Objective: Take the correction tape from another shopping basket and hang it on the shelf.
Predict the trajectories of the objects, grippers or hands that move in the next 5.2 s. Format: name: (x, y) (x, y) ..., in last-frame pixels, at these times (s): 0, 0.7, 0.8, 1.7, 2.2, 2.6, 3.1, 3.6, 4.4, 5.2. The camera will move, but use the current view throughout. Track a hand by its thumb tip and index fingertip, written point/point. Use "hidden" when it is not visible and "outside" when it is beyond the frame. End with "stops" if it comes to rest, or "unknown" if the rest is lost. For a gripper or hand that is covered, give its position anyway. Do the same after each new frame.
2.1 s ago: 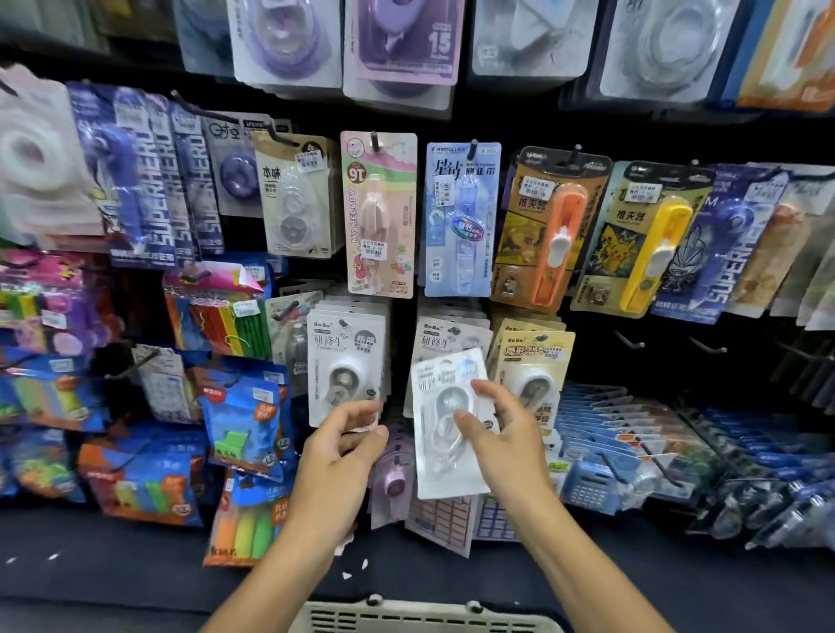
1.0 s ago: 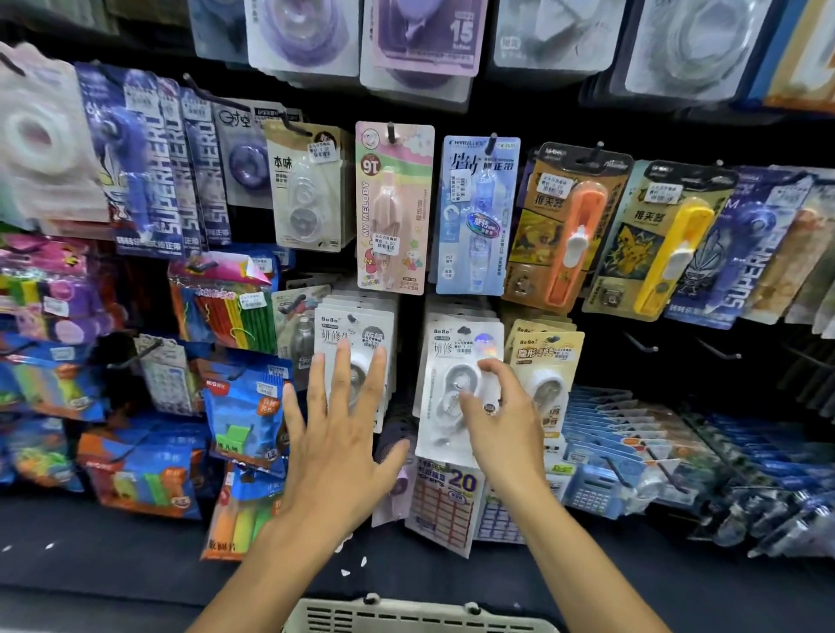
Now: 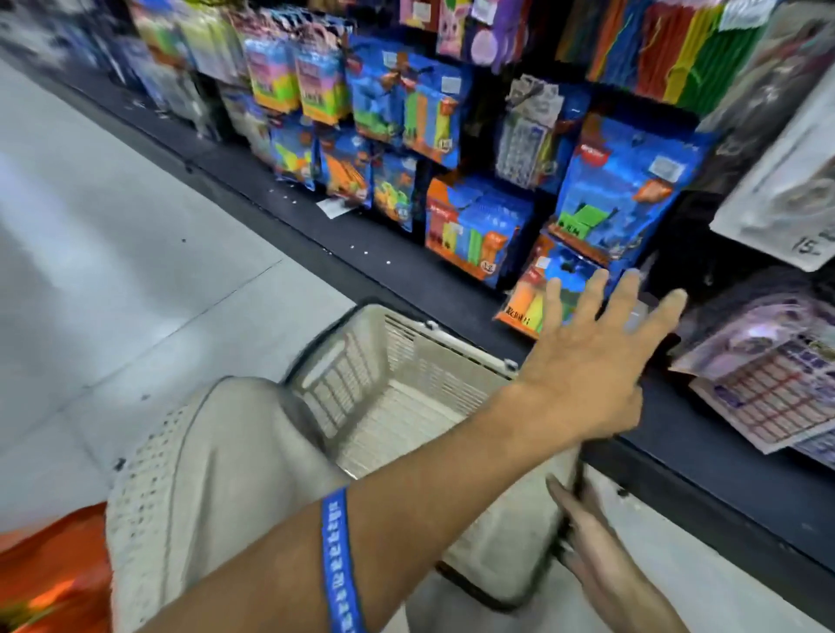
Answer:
empty beige shopping basket: (437, 450) (334, 329) hidden hidden hidden hidden hidden hidden hidden hidden
left hand: (626, 381)/(672, 285) outside outside outside outside outside outside outside outside outside
right hand: (552, 469)/(575, 469) (760, 611)/(744, 616) outside outside outside outside outside outside outside outside

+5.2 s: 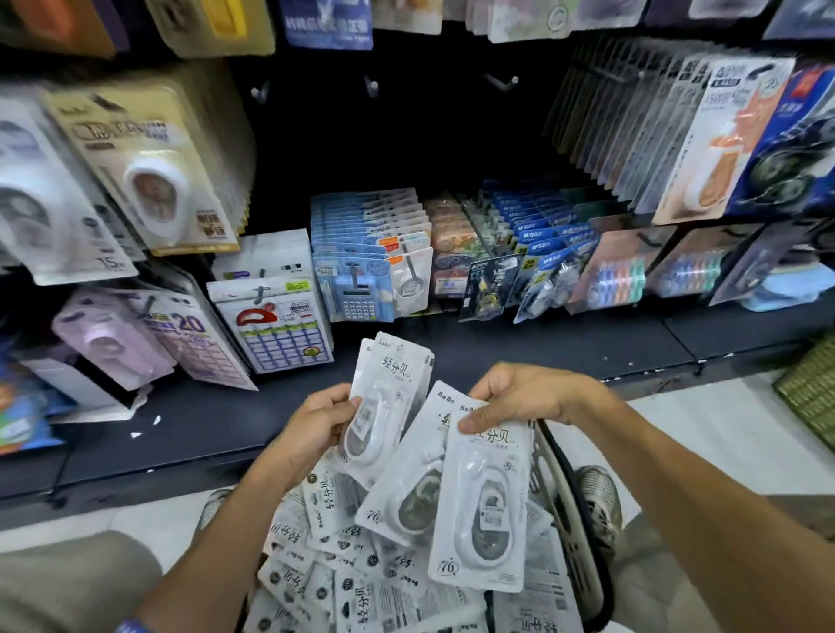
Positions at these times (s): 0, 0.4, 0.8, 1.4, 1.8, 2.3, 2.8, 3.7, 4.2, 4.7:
white correction tape pack: hidden hidden hidden hidden (314, 183) (264, 185) (280, 170) hidden hidden hidden
white correction tape pack: (483, 502) (452, 471) (452, 487) (395, 367) (114, 140) (73, 127) (73, 135) (60, 190) (215, 151) (265, 164)
white correction tape pack: (382, 407) (379, 454) (400, 492) (332, 383) (0, 157) outside outside (112, 212) (178, 220) (181, 208)
left hand: (358, 402)/(376, 400) (398, 466)/(404, 428) (436, 487)/(434, 463) (371, 379)/(353, 345) (2, 149)/outside outside outside (51, 149)/(52, 126) (117, 152)/(128, 139) (111, 193)/(68, 142)
right hand: (463, 432)/(460, 436) (434, 407)/(436, 406) (429, 417)/(442, 413) (448, 370)/(439, 379) (326, 210)/(327, 199) (281, 195)/(269, 185) (289, 171)/(307, 168) (278, 162)/(318, 154) (233, 171)/(234, 189) (277, 178)/(286, 192)

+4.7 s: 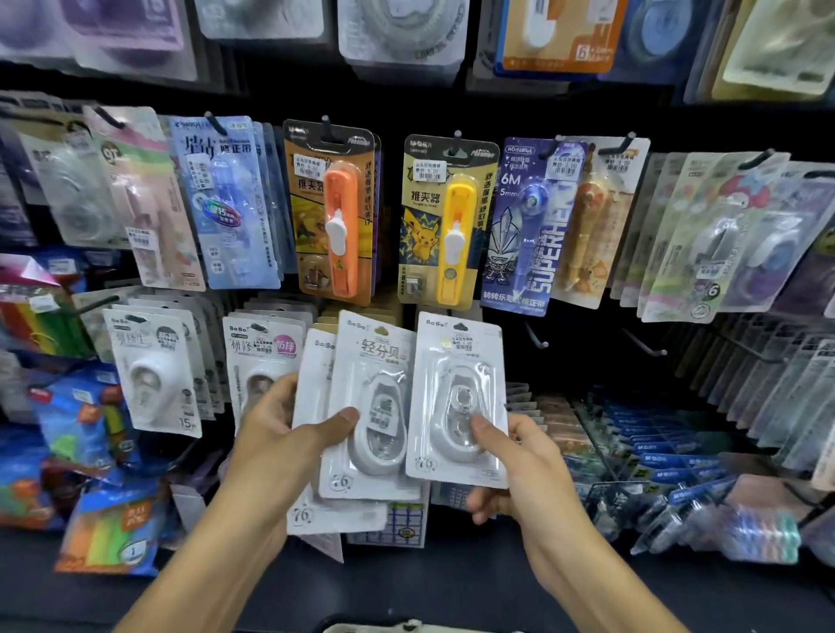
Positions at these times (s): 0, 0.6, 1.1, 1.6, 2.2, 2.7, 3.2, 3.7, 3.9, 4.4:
white correction tape pack: (458, 399) (469, 413) (461, 422) (450, 357) hidden hidden hidden hidden hidden hidden
white correction tape pack: (370, 407) (358, 383) (359, 432) (352, 414) (453, 411) (439, 346) stops
left hand: (351, 411)/(337, 373) (334, 394)/(317, 353) (370, 400)/(367, 377) (363, 388)/(360, 368) (393, 405)/(374, 349) outside outside outside outside/(407, 621) outside/(395, 611)
right hand: (471, 418)/(472, 426) (480, 425)/(502, 394) (471, 417)/(480, 404) (432, 442)/(461, 405) (471, 436)/(496, 399) outside outside outside outside outside

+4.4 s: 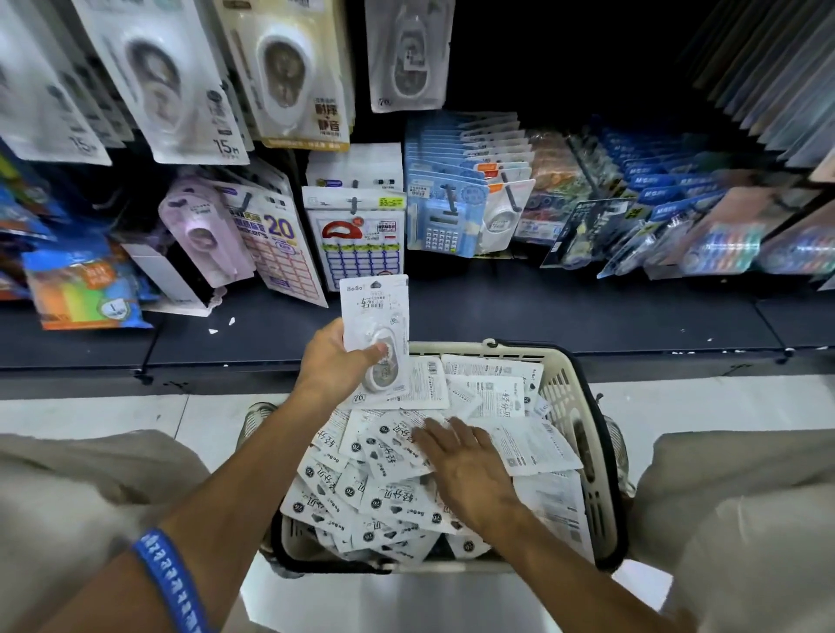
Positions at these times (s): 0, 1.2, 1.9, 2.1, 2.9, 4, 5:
white correction tape pack: hidden hidden (473, 162) (452, 26) outside hidden hidden
white correction tape pack: hidden (381, 341) (347, 141) outside (329, 15) outside hidden
white correction tape pack: (376, 339) (378, 418) (368, 273) (257, 151) (355, 186) (353, 91) (418, 85)
left hand: (384, 345)/(377, 324) (411, 373)/(378, 333) (420, 171)/(385, 164) (342, 19)/outside (379, 20)/(361, 24) (354, 19)/(334, 12) (332, 48)/outside
right hand: (437, 461)/(411, 419) (531, 415)/(530, 403) (461, 199)/(476, 132) (452, 79)/(461, 38) (345, 59)/(364, 50) (372, 59)/(393, 54) (438, 62)/(447, 54)

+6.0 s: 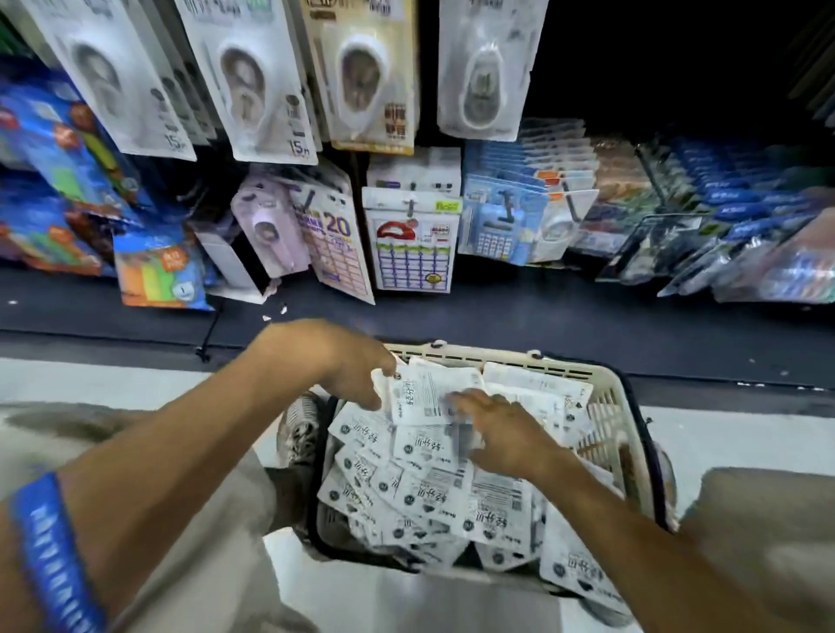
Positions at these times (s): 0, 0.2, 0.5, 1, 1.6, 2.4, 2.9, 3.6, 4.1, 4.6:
white correction tape pack: hidden hidden hidden hidden hidden (530, 7) outside hidden hidden hidden
white correction tape pack: hidden hidden hidden hidden (433, 361) (315, 193) (385, 171) (509, 78) (520, 24) outside
white correction tape pack: hidden hidden hidden (403, 303) (409, 195) (371, 16) outside outside (384, 34) (460, 97)
white correction tape pack: hidden hidden hidden (452, 374) (460, 276) (288, 31) (293, 38) outside (263, 8) (382, 65)
left hand: (382, 400)/(397, 365) (382, 394)/(398, 359) (378, 388)/(390, 358) (379, 310)/(364, 252) (442, 250)/(444, 237) (362, 86)/(319, 18) (390, 70)/(371, 15) (362, 51)/outside (374, 60)/outside (461, 121)/(436, 44)
right hand: (483, 449)/(447, 393) (458, 439)/(426, 385) (418, 434)/(379, 383) (437, 347)/(439, 330) (475, 206)/(457, 218) (541, 55)/(558, 20) (420, 189)/(417, 123) (523, 150)/(538, 119) (545, 79)/(581, 43) (467, 108)/(455, 95)

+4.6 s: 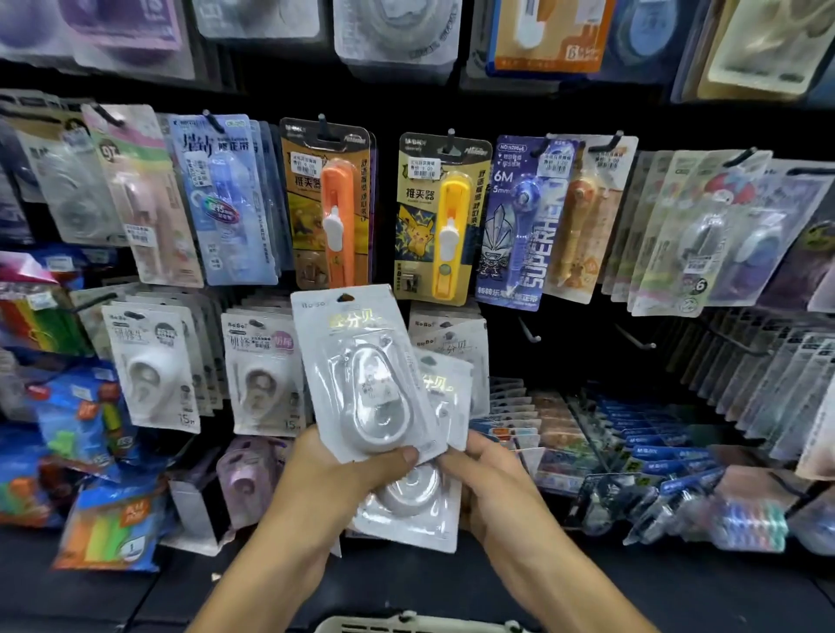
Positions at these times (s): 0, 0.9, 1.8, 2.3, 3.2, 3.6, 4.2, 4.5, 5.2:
white correction tape pack: (420, 457) (439, 369) (440, 319) hidden hidden hidden hidden hidden hidden
white correction tape pack: (365, 378) (359, 368) (451, 413) (433, 367) (442, 403) stops
left hand: (422, 468)/(404, 411) (400, 450)/(387, 413) (372, 408)/(375, 349) (365, 444)/(374, 372) outside outside outside outside outside
right hand: (427, 446)/(418, 425) (443, 370)/(469, 378) (458, 422)/(462, 395) (439, 403)/(448, 364) outside outside outside outside outside

